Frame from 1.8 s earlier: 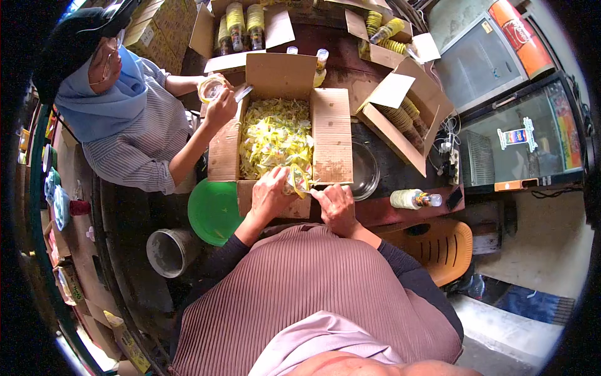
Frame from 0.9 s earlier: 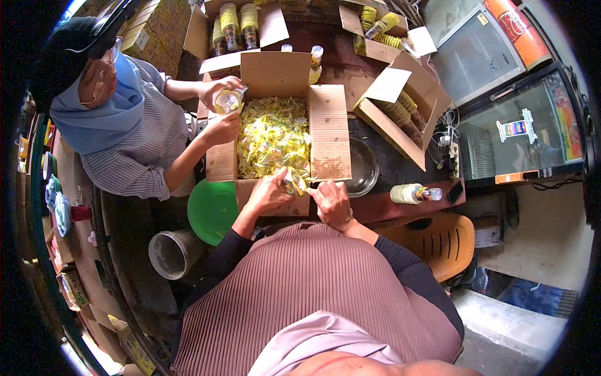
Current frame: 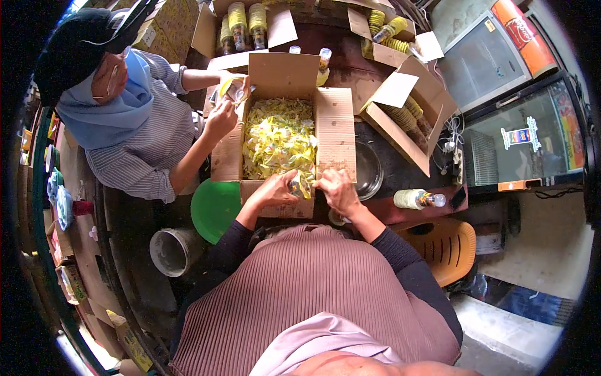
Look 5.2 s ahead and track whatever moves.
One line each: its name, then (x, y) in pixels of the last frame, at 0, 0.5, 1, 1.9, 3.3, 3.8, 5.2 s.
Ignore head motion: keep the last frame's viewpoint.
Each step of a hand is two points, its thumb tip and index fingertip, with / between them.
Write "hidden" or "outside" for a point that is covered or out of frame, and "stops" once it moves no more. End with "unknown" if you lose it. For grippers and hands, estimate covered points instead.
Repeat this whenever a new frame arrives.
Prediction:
clear plastic cup with yellow rim: (300, 185) (300, 183) (300, 180) (308, 184) (265, 177) (273, 190) (294, 184)
small metal knife: (313, 184) (311, 184) (316, 176) (332, 165) (332, 165) (319, 170) (329, 161)
left hand: (297, 197)/(296, 178) (298, 196)/(294, 172) (297, 192)/(292, 162) (304, 196)/(300, 172) (279, 187)/(266, 169) (279, 201)/(266, 179) (304, 193)/(291, 171)
right hand: (322, 185)/(318, 183) (322, 188)/(321, 186) (333, 177)/(331, 175) (311, 181)/(319, 179) (354, 142)/(351, 141) (317, 163)/(318, 156) (340, 163)/(340, 162)

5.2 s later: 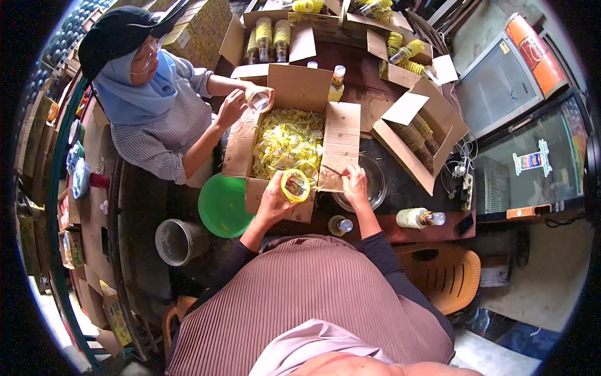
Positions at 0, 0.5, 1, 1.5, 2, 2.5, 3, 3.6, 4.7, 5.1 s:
clear plastic cup with yellow rim: (295, 185) (301, 178) (299, 179) (298, 180) (297, 180) (302, 177) (307, 177) (304, 174) (318, 191) (319, 196)
small metal knife: (334, 171) (317, 187) (317, 191) (315, 193) (313, 193) (317, 189) (322, 189) (317, 186) (332, 173) (332, 173)
left hand: (303, 195)/(293, 173) (303, 183)/(292, 163) (301, 182)/(291, 165) (298, 184)/(289, 169) (297, 186)/(289, 171) (303, 181)/(297, 166) (307, 182)/(303, 165) (306, 182)/(302, 164) (312, 196)/(309, 177) (319, 207)/(317, 178)
right hand: (344, 174)/(344, 173) (329, 196)/(325, 189) (331, 200)/(324, 192) (325, 202)/(320, 193) (320, 197)/(321, 195) (328, 193)/(326, 191) (333, 195)/(330, 188) (328, 191)/(325, 187) (316, 187)/(329, 182) (321, 190)/(328, 181)

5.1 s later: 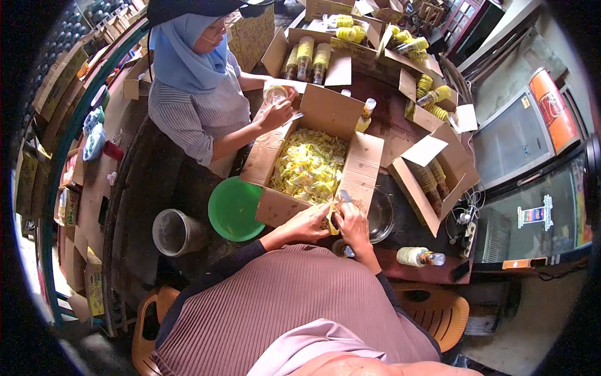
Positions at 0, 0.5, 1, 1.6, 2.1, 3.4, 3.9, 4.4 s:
clear plastic cup with yellow rim: (332, 218) (328, 226) (333, 223) (316, 206) (315, 207) (335, 216) (330, 209) (297, 204)
left hand: (329, 229)/(334, 201) (324, 242)/(330, 215) (332, 236)/(332, 216) (322, 216)/(313, 194) (323, 217)/(311, 193) (333, 225)/(331, 204) (322, 204)/(324, 196) (301, 209)/(292, 195)
right hand: (334, 214)/(342, 206) (332, 216)/(335, 217) (339, 209)/(331, 212) (360, 196)/(359, 193) (339, 193)/(342, 190) (338, 193)/(341, 204) (336, 194)/(342, 201) (359, 205)/(361, 210)

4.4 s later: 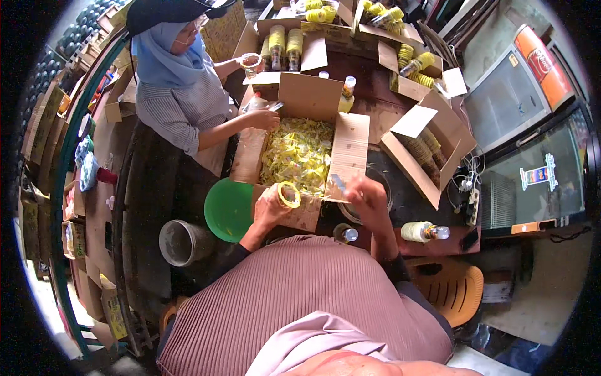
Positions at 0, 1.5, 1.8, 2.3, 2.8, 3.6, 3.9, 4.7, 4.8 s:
clear plastic cup with yellow rim: (288, 196) (293, 201) (293, 200) (300, 194) (298, 194) (299, 182) stops
small metal knife: (339, 183) (339, 183) (339, 183) (339, 183) (338, 184) (316, 187) (317, 193) (332, 181) (338, 174)
left hand: (293, 200)/(282, 188) (300, 211)/(294, 195) (301, 212)/(292, 186) (308, 204)/(302, 185) (305, 202)/(294, 181) (297, 185)/(287, 169) (302, 185)/(292, 165) (306, 193)/(298, 177) (305, 192)/(296, 176)
right hand: (345, 189)/(349, 195) (370, 203)/(372, 203) (371, 203)/(371, 202) (376, 187)/(378, 182) (344, 190)/(349, 188) (335, 197)/(328, 187) (331, 206)/(322, 196) (340, 187)/(334, 180) (346, 182)/(345, 175)

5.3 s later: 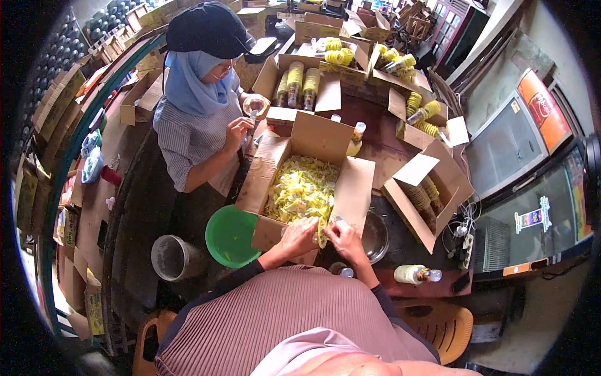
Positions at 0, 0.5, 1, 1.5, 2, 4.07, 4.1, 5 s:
clear plastic cup with yellow rim: (321, 232) (321, 240) (312, 241) (323, 240) (305, 227) (295, 240) (295, 240) (284, 229)
left hand: (316, 236)/(315, 223) (318, 240)/(318, 229) (317, 252)/(318, 237) (331, 252)/(333, 234) (315, 237)/(309, 218) (305, 252)/(294, 228) (304, 252)/(294, 230) (293, 237)/(287, 219)
right hand: (329, 228)/(335, 229) (326, 234)/(330, 236) (321, 237)/(326, 238) (336, 241)/(338, 243) (348, 213)/(350, 211) (332, 216)/(339, 200) (334, 215)/(341, 201) (344, 230)/(349, 226)

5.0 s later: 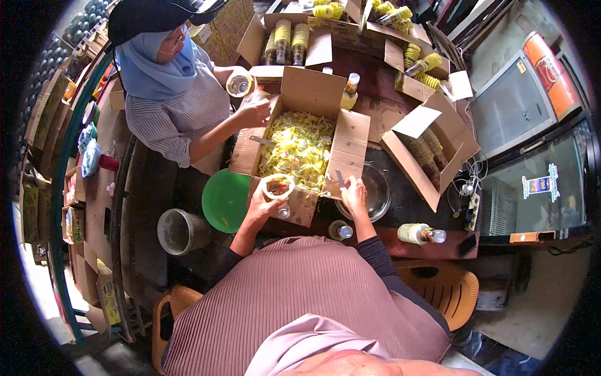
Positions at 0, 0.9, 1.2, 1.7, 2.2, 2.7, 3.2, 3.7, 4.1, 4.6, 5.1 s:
clear plastic cup with yellow rim: (277, 188) (283, 190) (289, 198) (306, 203) (291, 176) (302, 181) (307, 178) (308, 182) stops
small metal knife: (341, 180) (320, 179) (326, 177) (319, 181) (343, 181) (327, 174) (315, 184) (319, 186) (317, 186) (322, 178) (316, 187)
left hand: (286, 195)/(280, 177) (291, 196)/(282, 177) (292, 203)/(289, 188) (310, 201)/(310, 192) (294, 174)/(295, 164) (311, 192)/(302, 169) (307, 189)/(296, 163) (311, 196)/(309, 177) (309, 200)/(310, 181) (307, 194)/(305, 172) (310, 195)/(307, 177)
right hand: (343, 187)/(348, 181) (323, 183)/(326, 180) (329, 174)/(331, 174) (330, 186)/(327, 181) (347, 181)/(346, 179) (340, 179)/(338, 171) (329, 193)/(326, 185) (329, 192)/(326, 187) (328, 191)/(325, 186) (330, 181)/(328, 178) (329, 194)/(325, 188)

